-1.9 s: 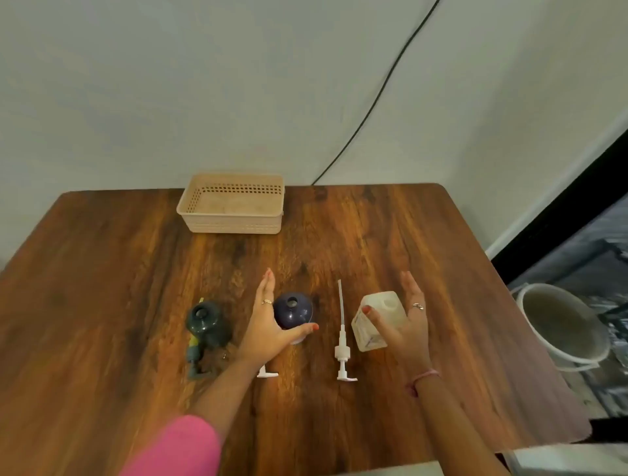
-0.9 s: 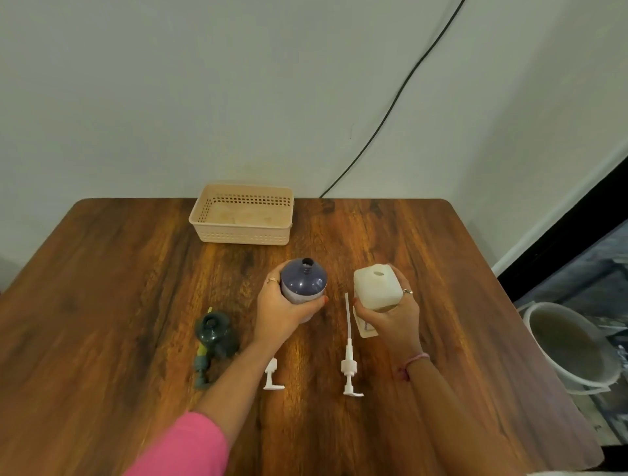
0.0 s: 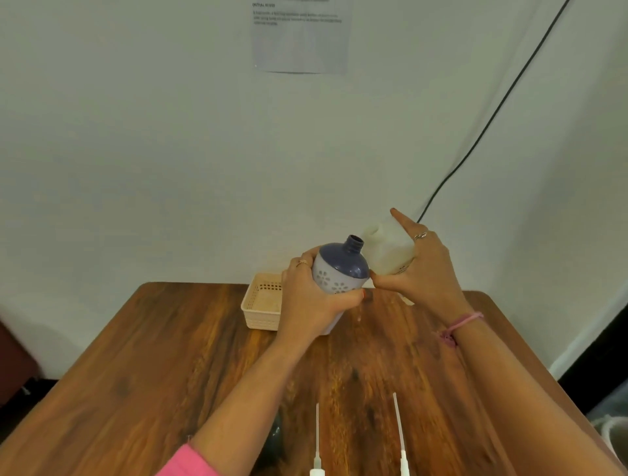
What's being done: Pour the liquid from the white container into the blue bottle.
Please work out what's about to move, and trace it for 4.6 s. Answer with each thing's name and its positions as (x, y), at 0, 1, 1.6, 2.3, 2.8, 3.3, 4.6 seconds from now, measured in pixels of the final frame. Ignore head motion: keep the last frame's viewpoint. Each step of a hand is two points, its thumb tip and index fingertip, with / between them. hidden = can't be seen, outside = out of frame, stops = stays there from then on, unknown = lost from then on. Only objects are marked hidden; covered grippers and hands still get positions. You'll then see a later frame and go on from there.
blue and white bottle: (337, 283) (323, 263) (321, 264) (319, 266) (319, 266) (319, 268) (314, 271)
white square container: (392, 255) (383, 224) stops
left hand: (365, 291)/(328, 246) (352, 274)/(314, 232) (350, 274)/(312, 232) (350, 276)/(311, 233) (350, 277)/(310, 235) (349, 279)/(310, 236) (344, 281)/(305, 241)
right hand: (367, 273)/(392, 209) (367, 254)/(373, 181) (368, 256)/(371, 181) (367, 257)/(368, 182) (367, 256)/(368, 182) (370, 254)/(369, 182) (367, 258)/(363, 185)

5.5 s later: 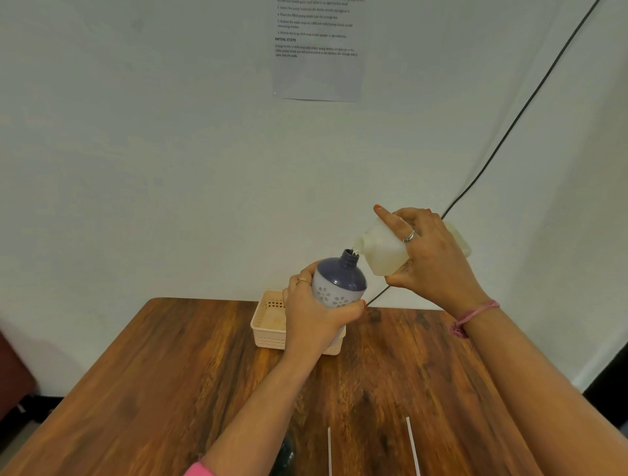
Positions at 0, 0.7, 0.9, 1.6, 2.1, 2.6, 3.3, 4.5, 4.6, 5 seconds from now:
blue and white bottle: (337, 292) (337, 294) (338, 294) (337, 294) (337, 295) (338, 297) (338, 298) (362, 366) (366, 382) (374, 431)
white square container: (407, 245) (405, 246) (406, 246) (406, 246) (406, 246) (407, 247) (407, 248) (451, 348) (462, 368) (477, 433)
left hand: (366, 303)/(326, 262) (367, 304)/(326, 263) (366, 304)/(325, 263) (365, 304)/(325, 264) (366, 306)/(326, 265) (368, 308)/(326, 266) (367, 309)/(327, 269) (384, 388)/(353, 342) (388, 403)/(356, 356) (401, 456)/(363, 405)
right hand: (388, 276)/(383, 208) (387, 277)/(382, 209) (386, 276)/(381, 210) (386, 275)/(379, 210) (387, 276)/(378, 211) (390, 276)/(381, 210) (388, 279)/(379, 214) (432, 361)/(459, 311) (441, 376)/(470, 330) (453, 437)/(488, 401)

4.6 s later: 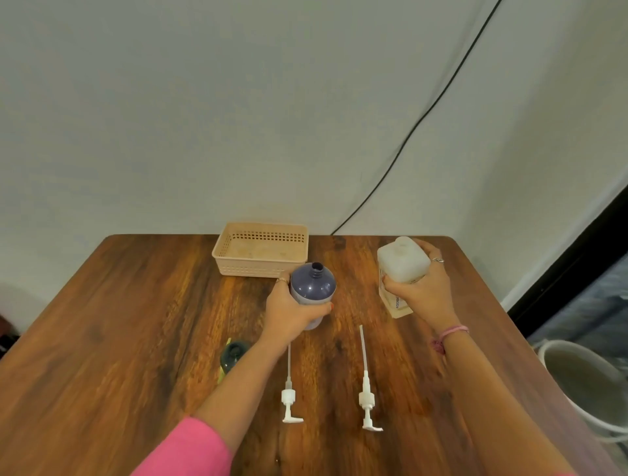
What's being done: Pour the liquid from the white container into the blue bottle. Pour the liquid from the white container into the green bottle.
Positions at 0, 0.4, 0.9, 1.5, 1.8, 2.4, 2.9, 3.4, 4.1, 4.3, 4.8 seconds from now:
blue and white bottle: (312, 292) (323, 333) (323, 349) (322, 357) stops
white square container: (401, 274) (412, 329) (406, 348) (403, 353) (401, 352) (401, 352) (402, 337) (395, 253) (364, 131) (361, 119) (359, 107)
green translucent bottle: (235, 357) (235, 357) (235, 357) (235, 357) (235, 357) (235, 357) (239, 334) (267, 243) (291, 167) (294, 158) (294, 151)
left hand: (332, 308)/(305, 270) (345, 351)/(314, 314) (342, 366)/(313, 333) (341, 373)/(303, 338) (325, 376)/(290, 330) (257, 369)/(215, 337) (262, 340)/(232, 314) (290, 254)/(255, 225) (320, 179)/(280, 141) (323, 172)/(282, 132) (325, 169)/(282, 126)
right hand: (381, 282)/(412, 240) (391, 334)/(425, 303) (386, 351)/(420, 327) (384, 358)/(418, 334) (384, 358)/(416, 334) (385, 358)/(417, 335) (387, 334)/(421, 317) (376, 251)/(407, 224) (340, 153)/(362, 86) (337, 148)/(353, 74) (340, 143)/(345, 60)

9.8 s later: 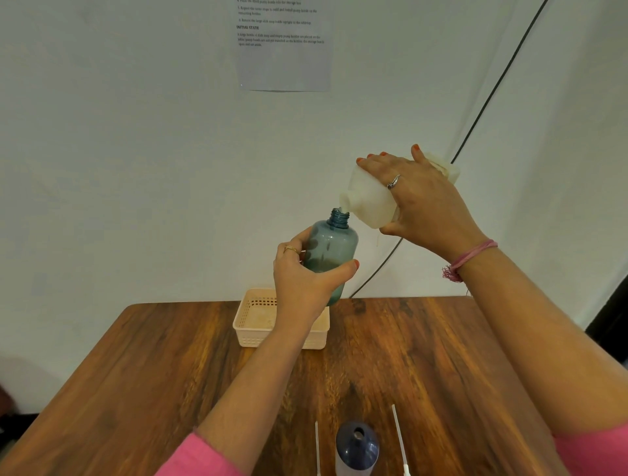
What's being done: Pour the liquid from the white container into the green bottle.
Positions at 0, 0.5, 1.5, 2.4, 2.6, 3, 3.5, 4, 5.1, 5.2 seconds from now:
right hand: (379, 228)/(365, 159) (380, 229)/(364, 160) (382, 228)/(362, 162) (377, 225)/(358, 163) stops

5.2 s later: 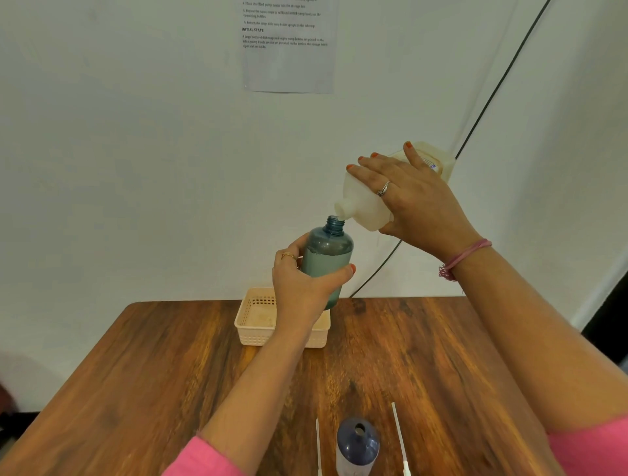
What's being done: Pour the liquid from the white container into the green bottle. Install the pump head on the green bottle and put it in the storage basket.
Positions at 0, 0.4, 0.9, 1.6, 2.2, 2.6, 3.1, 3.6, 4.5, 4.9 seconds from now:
white square container: (394, 186) (392, 198) (385, 238) (426, 360) (453, 429) (455, 438) stops
green translucent bottle: (327, 262) (326, 265) (322, 281) (290, 371) (274, 432) (270, 446) (270, 454) stops
green pump head with yellow tube: hidden hidden hidden outside outside outside outside outside (230, 443) (262, 409)
left hand: (355, 268)/(316, 234) (354, 271)/(313, 236) (346, 289)/(309, 256) (308, 384)/(279, 348) (295, 443)/(266, 410) (292, 458)/(260, 425) (291, 471)/(256, 427) outside (249, 445)/(244, 442) (242, 456)/(237, 427)
right hand: (376, 220)/(357, 165) (376, 233)/(361, 171) (366, 264)/(380, 208) (406, 364)/(438, 332) (434, 430)/(471, 406) (438, 440)/(475, 417) (439, 439)/(491, 418) (392, 410)/(429, 382) (249, 458)/(238, 421) (271, 413)/(275, 382)

